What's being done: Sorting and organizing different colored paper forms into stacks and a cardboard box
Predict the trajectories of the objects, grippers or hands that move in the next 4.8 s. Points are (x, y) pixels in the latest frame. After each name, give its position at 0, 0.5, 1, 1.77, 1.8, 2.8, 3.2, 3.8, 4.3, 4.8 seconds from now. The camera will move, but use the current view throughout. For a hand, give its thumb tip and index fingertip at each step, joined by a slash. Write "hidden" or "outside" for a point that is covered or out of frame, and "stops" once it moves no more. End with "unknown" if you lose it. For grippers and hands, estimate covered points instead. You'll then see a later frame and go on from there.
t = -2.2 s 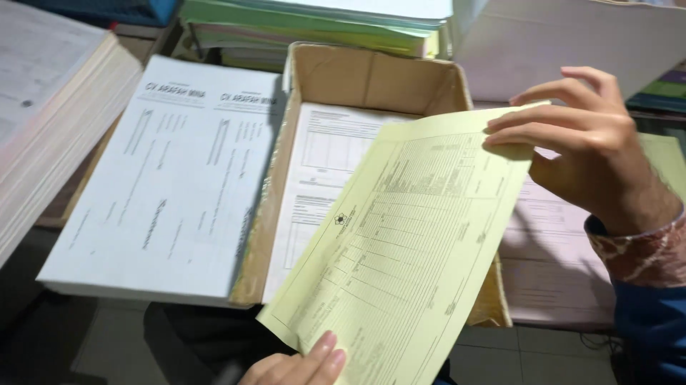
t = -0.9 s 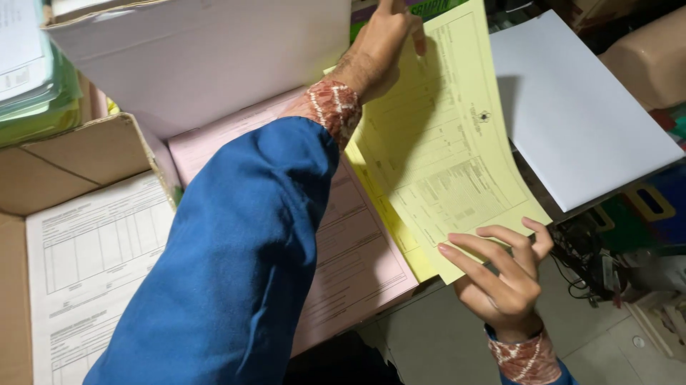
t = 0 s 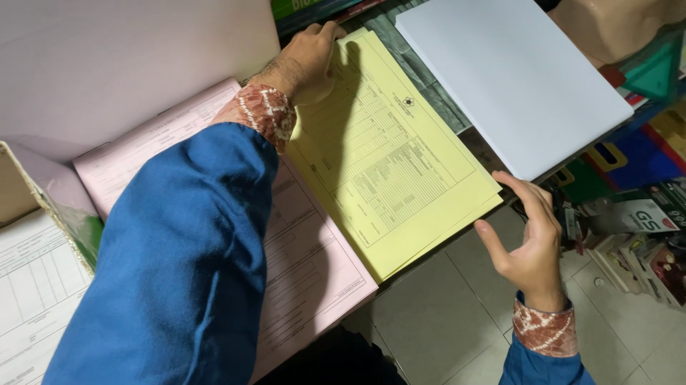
yellow form with round emblem: (386, 155) (384, 156) (363, 146) stops
white form with two tables: (32, 310) (32, 310) (32, 310) (63, 384) outside outside outside outside outside outside
left hand: (326, 75)/(342, 34) (339, 74)/(341, 37) (224, 181)/(255, 113) outside outside outside outside outside outside outside
right hand: (479, 220)/(500, 177) (479, 217)/(496, 190) (490, 206)/(501, 191) outside outside outside outside outside outside outside

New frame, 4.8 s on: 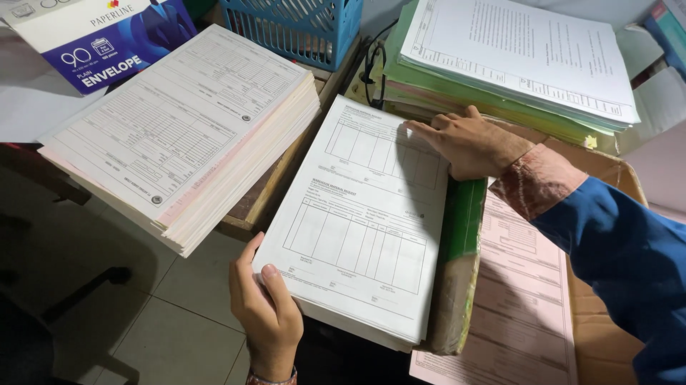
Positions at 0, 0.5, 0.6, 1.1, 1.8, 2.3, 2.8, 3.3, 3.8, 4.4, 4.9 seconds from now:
pink form with text sections: (520, 294) (520, 294) (520, 294) (520, 294) (520, 294) (520, 294) (520, 294) (529, 309) (545, 320) (613, 327) outside
left hand: (262, 268)/(258, 238) (260, 267)/(257, 237) (260, 267)/(258, 237) (256, 266)/(257, 236) (255, 262)/(259, 240) (256, 265)/(259, 243) (428, 345)/(418, 315) outside outside outside outside
right hand: (459, 158)/(405, 122) (457, 164)/(407, 121) (445, 144)/(391, 109) (324, 101)/(354, 92) (329, 105)/(352, 96) (371, 64)/(395, 92) (460, 144)/(420, 116) (552, 282)/(511, 229) outside/(583, 324) outside/(685, 353) outside

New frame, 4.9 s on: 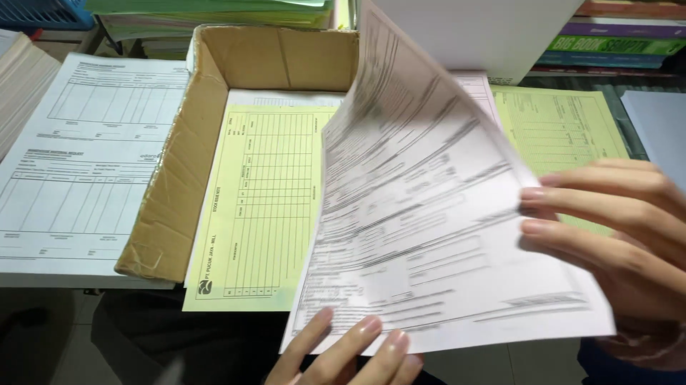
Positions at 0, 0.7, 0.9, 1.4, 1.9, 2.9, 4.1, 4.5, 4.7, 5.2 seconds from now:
pink form with text sections: (429, 219) (480, 187) (465, 184) (453, 183) (451, 180) (457, 183) stops
yellow form with lined table: (263, 203) (263, 203) (263, 203) (263, 203) (263, 203) (278, 208) (502, 270) outside outside (630, 252)
left hand: (433, 371)/(439, 355) (480, 320)/(480, 316) (456, 301)/(462, 300) (448, 300)/(454, 292) (444, 305)/(463, 267) (318, 327)/(304, 279) (407, 337)/(426, 335) (578, 300)/(662, 270) (644, 313)/outside (645, 295)/(656, 295)
right hand: (530, 253)/(527, 226) (556, 280)/(566, 246) (536, 271)/(539, 235) (550, 277)/(546, 232) (514, 278)/(536, 240) (524, 281)/(543, 244) outside outside outside outside

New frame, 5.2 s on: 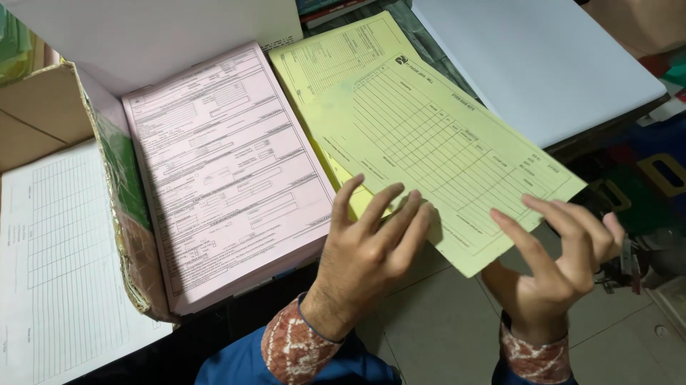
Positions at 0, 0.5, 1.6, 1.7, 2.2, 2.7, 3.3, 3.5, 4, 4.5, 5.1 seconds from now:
yellow form with lined table: (445, 160) (395, 122) (379, 113) (379, 113) (382, 105) stops
white form with lined table: (64, 262) (64, 262) (64, 262) (64, 262) (64, 262) (65, 281) (53, 310) (56, 331) (213, 260) (244, 314) outside
left hand: (423, 208)/(424, 206) (392, 211)/(399, 206) (374, 213)/(370, 192) (378, 210)/(370, 193) (182, 366)/(183, 345) outside outside outside outside (29, 354)/(10, 324) outside
right hand: (482, 241)/(492, 215) (466, 189)/(438, 181) (480, 179)/(488, 156) (480, 180)/(484, 159) (495, 184)/(520, 173) (261, 294)/(283, 273) outside/(139, 379) outside (260, 322)/(266, 279) (305, 277)/(313, 266) outside

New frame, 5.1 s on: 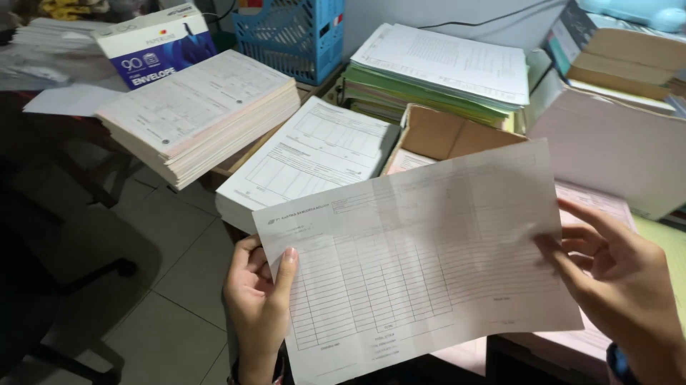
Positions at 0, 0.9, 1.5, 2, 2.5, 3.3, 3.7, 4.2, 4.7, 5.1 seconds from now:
white form with lined table: (418, 262) (317, 175) (315, 181) (315, 184) (305, 165) stops
pink form with dense grid: (456, 353) (456, 353) (456, 353) (456, 353) (456, 353) (436, 233) (443, 215) (642, 266) (656, 303) (618, 272)
left hand: (292, 253)/(277, 238) (238, 183)/(239, 175) (247, 189)/(222, 177) (242, 190)/(222, 177) (410, 328)/(433, 312) (395, 313)/(408, 291) (385, 291)/(411, 260) (564, 348)/(580, 333) (619, 375)/(639, 363) (581, 368)/(595, 327)
right hand: (539, 249)/(550, 202) (358, 95)/(345, 88) (396, 147)/(353, 112) (400, 141)/(357, 112) (429, 192)/(400, 134) (527, 322)/(490, 255) (492, 272)/(469, 244) outside outside outside

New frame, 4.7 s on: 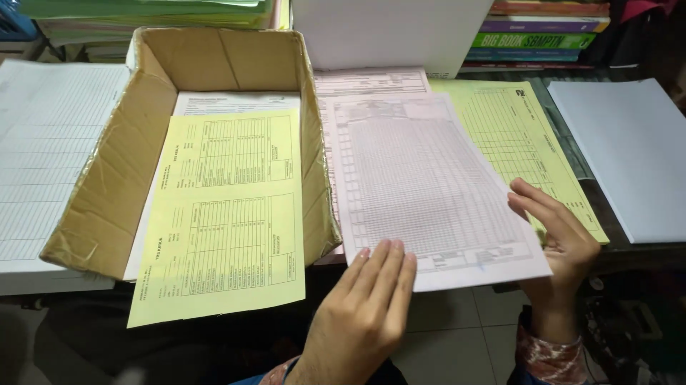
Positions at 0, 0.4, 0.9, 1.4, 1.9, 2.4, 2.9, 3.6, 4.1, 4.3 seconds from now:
pink form with dense grid: (423, 187) (398, 165) (388, 155) (403, 163) stops
yellow form with two tables: (225, 212) (225, 212) (225, 212) (237, 202) (238, 193) (269, 264) (443, 209) (524, 183) (532, 174) (524, 167)
left hand: (397, 279)/(412, 258) (391, 272)/(390, 229) (358, 250)/(376, 223) (235, 313)/(219, 249) (209, 303)/(227, 268) outside (319, 253)/(336, 263) (546, 236)/(570, 218) (535, 225)/(538, 233) (513, 238)/(538, 218)
right hand: (499, 219)/(513, 197) (504, 246)/(492, 219) (470, 237)/(476, 221) (481, 233)/(498, 210) (293, 228)/(273, 212) (305, 160)/(281, 156) (631, 235)/(634, 226) (628, 265)/(616, 270) (580, 248)/(588, 244) (587, 244)/(580, 243)

